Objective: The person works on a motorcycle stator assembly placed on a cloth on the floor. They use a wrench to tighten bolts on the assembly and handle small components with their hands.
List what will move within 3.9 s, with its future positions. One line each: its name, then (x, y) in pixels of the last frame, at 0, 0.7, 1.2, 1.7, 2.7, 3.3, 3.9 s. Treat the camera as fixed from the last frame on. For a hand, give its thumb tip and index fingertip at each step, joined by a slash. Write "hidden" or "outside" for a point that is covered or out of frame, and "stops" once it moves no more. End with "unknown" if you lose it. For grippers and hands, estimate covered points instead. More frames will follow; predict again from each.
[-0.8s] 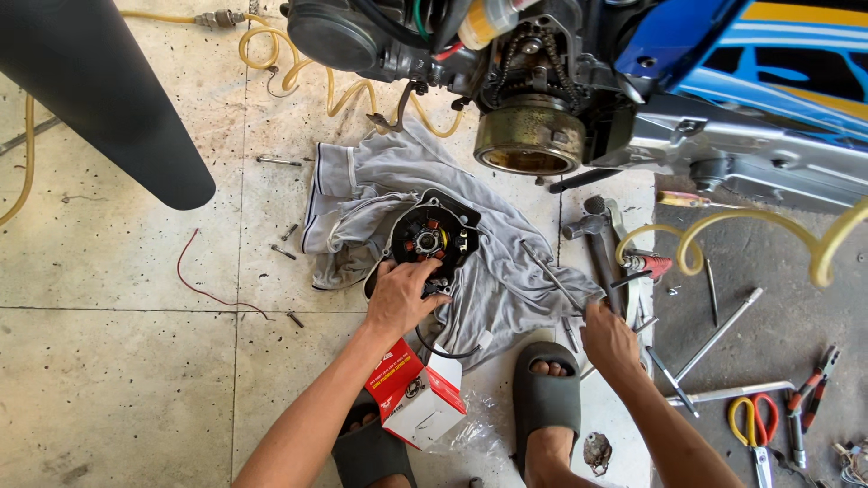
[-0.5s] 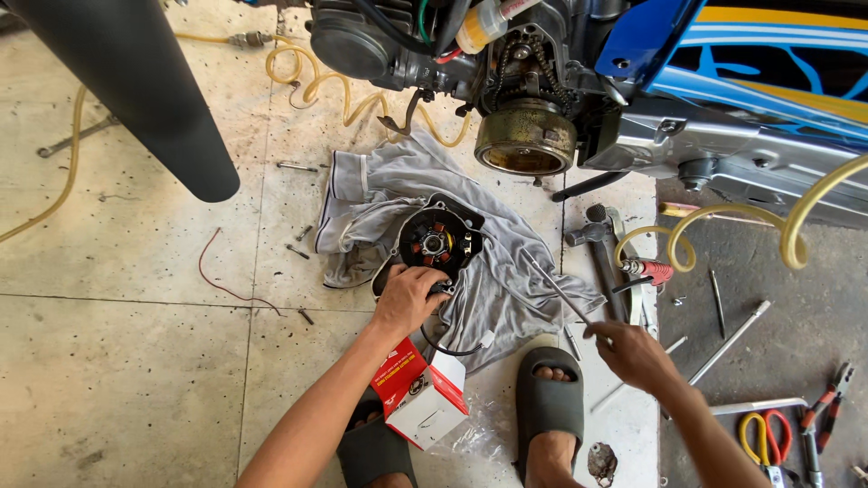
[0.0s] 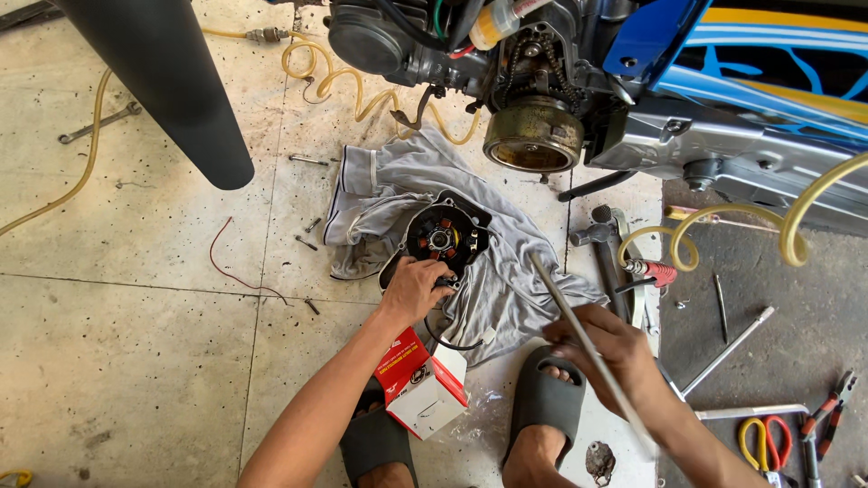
metal T-handle socket wrench: (576, 339) (515, 285) (499, 299) (509, 291) (505, 294) (492, 295) (522, 290)
right hand: (556, 352)/(544, 336) (488, 289)/(484, 292) (480, 298)/(468, 295) (479, 294)/(480, 291) (465, 298)/(469, 294) (458, 302)/(480, 280) (499, 286)/(485, 274)

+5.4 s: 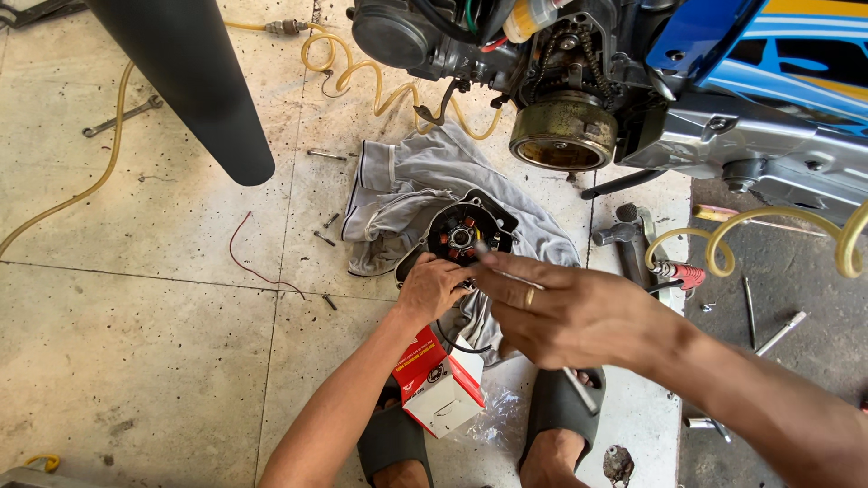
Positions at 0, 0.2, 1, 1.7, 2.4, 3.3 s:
metal T-handle socket wrench: (526, 306) (536, 307) (524, 322) (578, 324) (616, 327) (601, 351)
black stator cover assembly with cable: (461, 240) (460, 240) (465, 242) (474, 237) (478, 241) (496, 247)
left hand: (465, 294)/(478, 268) (472, 293)/(474, 272) (475, 292)/(477, 271) (452, 230)/(420, 210) (456, 235)/(482, 273) (497, 260)/(451, 246)
right hand: (498, 318)/(502, 308) (483, 291)/(537, 299) (510, 355)/(517, 322) (607, 350)/(610, 323) (673, 354)/(649, 328) (620, 363)/(655, 392)

